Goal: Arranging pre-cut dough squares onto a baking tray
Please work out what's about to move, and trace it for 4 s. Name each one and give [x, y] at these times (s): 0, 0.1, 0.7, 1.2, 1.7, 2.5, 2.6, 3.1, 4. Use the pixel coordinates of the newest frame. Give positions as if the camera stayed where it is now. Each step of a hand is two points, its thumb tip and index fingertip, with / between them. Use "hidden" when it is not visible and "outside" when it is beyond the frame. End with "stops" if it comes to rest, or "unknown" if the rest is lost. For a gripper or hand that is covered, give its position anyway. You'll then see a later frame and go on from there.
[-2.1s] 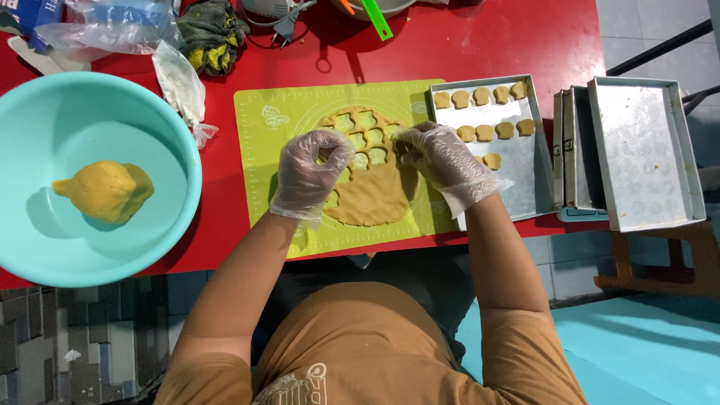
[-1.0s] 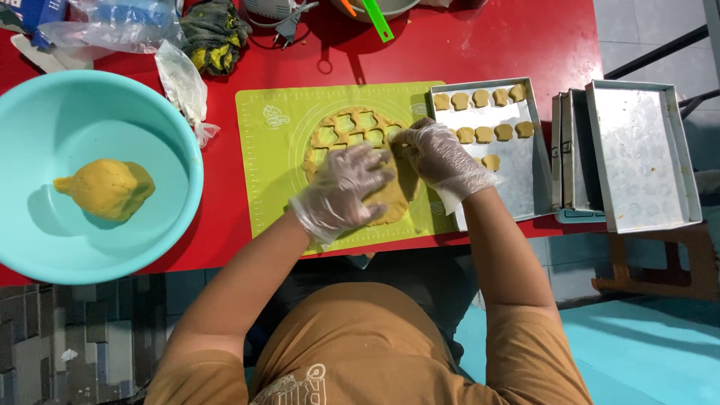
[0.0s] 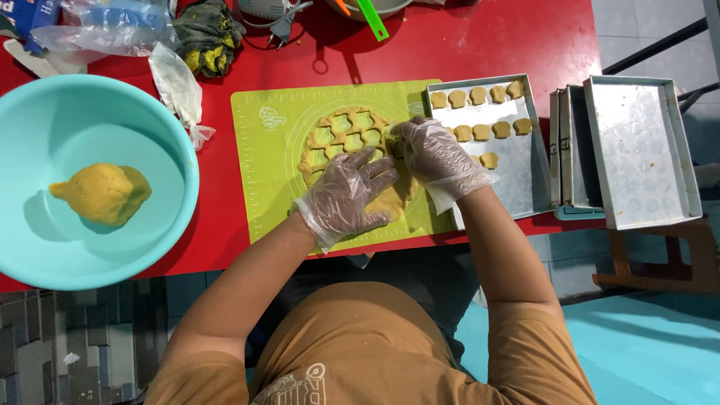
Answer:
small metal cookie cutter: [393, 144] [394, 148] [396, 151] [400, 149] [393, 160] [383, 179] stops
left hand: [384, 222]/[390, 179] [385, 218]/[391, 177] [384, 222]/[390, 178] [383, 222]/[388, 179] [383, 221]/[388, 184] [388, 192]/[378, 168] [390, 191]/[379, 168] [386, 191]/[376, 168] [384, 190]/[375, 175]
right hand: [403, 141]/[395, 137] [402, 146]/[391, 145] [399, 151]/[392, 146] [407, 145]/[404, 138] [410, 153]/[404, 149] [418, 157]/[420, 133] [410, 165]/[416, 136] [400, 161]/[400, 137] [399, 154]/[395, 139]

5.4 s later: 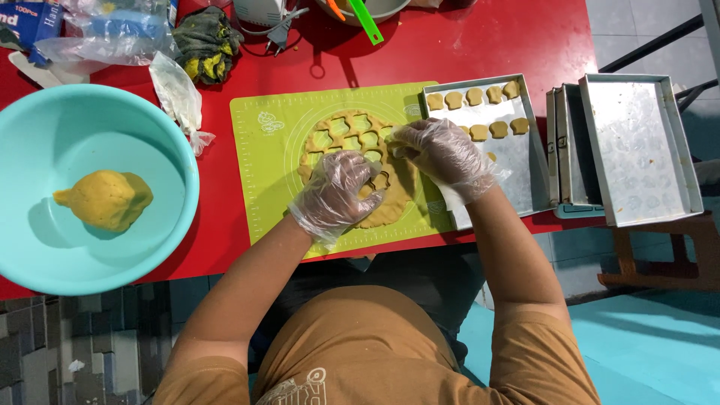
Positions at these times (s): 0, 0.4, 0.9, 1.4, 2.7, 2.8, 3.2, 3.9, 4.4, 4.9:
small metal cookie cutter: [380, 180] [380, 180] [380, 180] [380, 180] [380, 180] [380, 180] [375, 182] [356, 185] stops
cut dough piece: [397, 147] [402, 148] [515, 132] [507, 157] stops
left hand: [381, 188]/[373, 168] [382, 186]/[375, 166] [385, 190]/[377, 168] [385, 190]/[373, 169] [366, 170]/[362, 150] [349, 164]/[345, 145] [303, 145]/[302, 123] [311, 147]/[310, 136] stops
right hand: [399, 153]/[392, 142] [398, 148]/[390, 144] [522, 127]/[530, 113] [517, 154]/[511, 153] [466, 174]/[474, 161] [421, 186]/[420, 169] [372, 192]/[367, 174] [355, 194]/[344, 173] [357, 191]/[351, 177] [356, 191]/[351, 177]

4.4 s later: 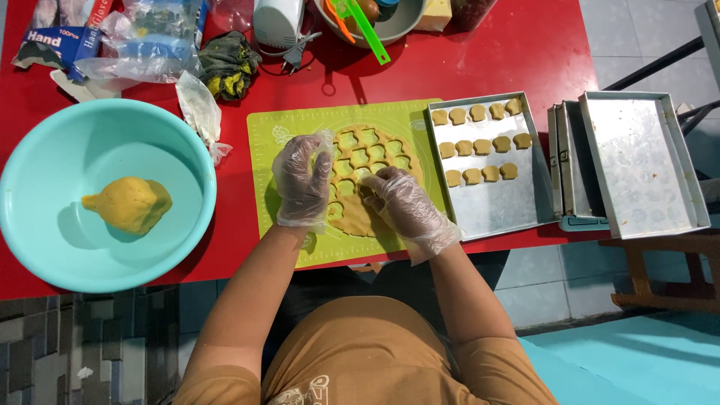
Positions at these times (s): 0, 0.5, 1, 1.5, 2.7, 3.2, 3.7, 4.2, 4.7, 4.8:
left hand: [323, 153]/[325, 146] [325, 152]/[325, 145] [330, 151]/[326, 145] [333, 148]/[329, 144] [356, 158]/[347, 152] [350, 159]/[344, 153] [354, 163]/[346, 154] stops
right hand: [366, 199]/[360, 185] [365, 199]/[360, 186] [366, 198]/[358, 186] [362, 194]/[360, 183] [352, 202]/[366, 189] [346, 198]/[366, 187] [352, 200]/[363, 189] [354, 198]/[365, 192] [369, 193]/[364, 182] [368, 193]/[364, 182]

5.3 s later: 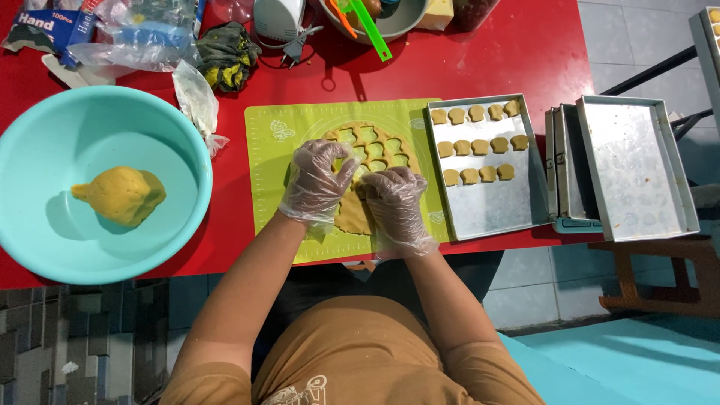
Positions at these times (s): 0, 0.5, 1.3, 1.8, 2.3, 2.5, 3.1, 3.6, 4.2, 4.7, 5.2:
small metal cookie cutter: [362, 190] [363, 189] [379, 184] [372, 200] stops
cut dough piece: hidden hidden [383, 183] [386, 180] [380, 182] [377, 184] [526, 147] hidden hidden hidden hidden
left hand: [353, 159]/[347, 153] [350, 166]/[351, 161] [365, 185]/[360, 182] [374, 174]/[373, 160] [384, 195]/[377, 158] [387, 188]/[384, 168] [376, 177]/[372, 165] [379, 182]/[371, 168] stops
right hand: [361, 185]/[361, 183] [361, 183]/[362, 183] [388, 177]/[385, 170] [383, 186]/[383, 168] [384, 185]/[385, 175] [369, 189]/[372, 178] [542, 149]/[523, 151] [519, 161]/[518, 160] [523, 172]/[526, 159] [519, 164]/[529, 162] [511, 163]/[522, 164]

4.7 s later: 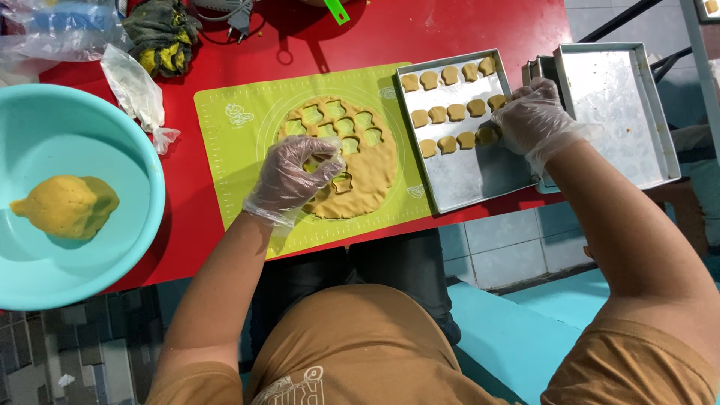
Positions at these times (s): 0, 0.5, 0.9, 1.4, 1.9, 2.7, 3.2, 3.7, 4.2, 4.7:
small metal cookie cutter: [341, 183] [341, 183] [341, 183] [341, 183] [341, 183] [341, 183] [341, 183] [337, 189] [327, 191] [326, 191]
left hand: [346, 165]/[337, 151] [347, 163]/[337, 151] [347, 166]/[338, 152] [342, 161]/[339, 146] [343, 160]/[340, 145] [320, 137]/[313, 127] [307, 131]/[298, 122] [297, 142]/[289, 134] stops
right hand: [495, 127]/[505, 124] [488, 127]/[498, 127] [489, 133]/[498, 128] [510, 109]/[515, 109] [506, 108]/[508, 111] [433, 153]/[427, 128] [340, 197]/[337, 177] [334, 200]/[332, 182] [324, 202]/[324, 183] [322, 202]/[320, 183]

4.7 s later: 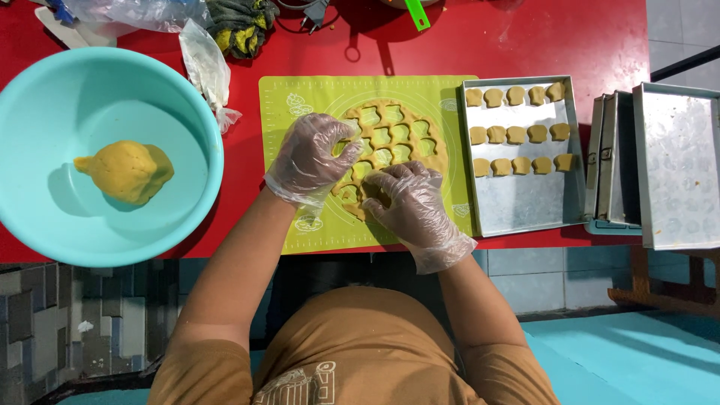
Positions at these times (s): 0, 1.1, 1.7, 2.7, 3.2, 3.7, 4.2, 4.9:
small metal cookie cutter: [375, 194] [370, 192] [372, 197] [374, 197] [392, 198] [386, 188] stops
left hand: [356, 143]/[350, 136] [358, 143]/[352, 136] [357, 146]/[352, 138] [359, 148]/[353, 141] [360, 147]/[357, 142] [371, 159]/[381, 173] [374, 168]/[372, 173] [378, 172]/[374, 177]
right hand: [367, 203]/[368, 184] [366, 197]/[365, 187] [357, 204]/[365, 184] [358, 195]/[371, 186] [372, 206]/[382, 180] [375, 205]/[394, 171] [370, 200]/[388, 171] [368, 198]/[386, 173]

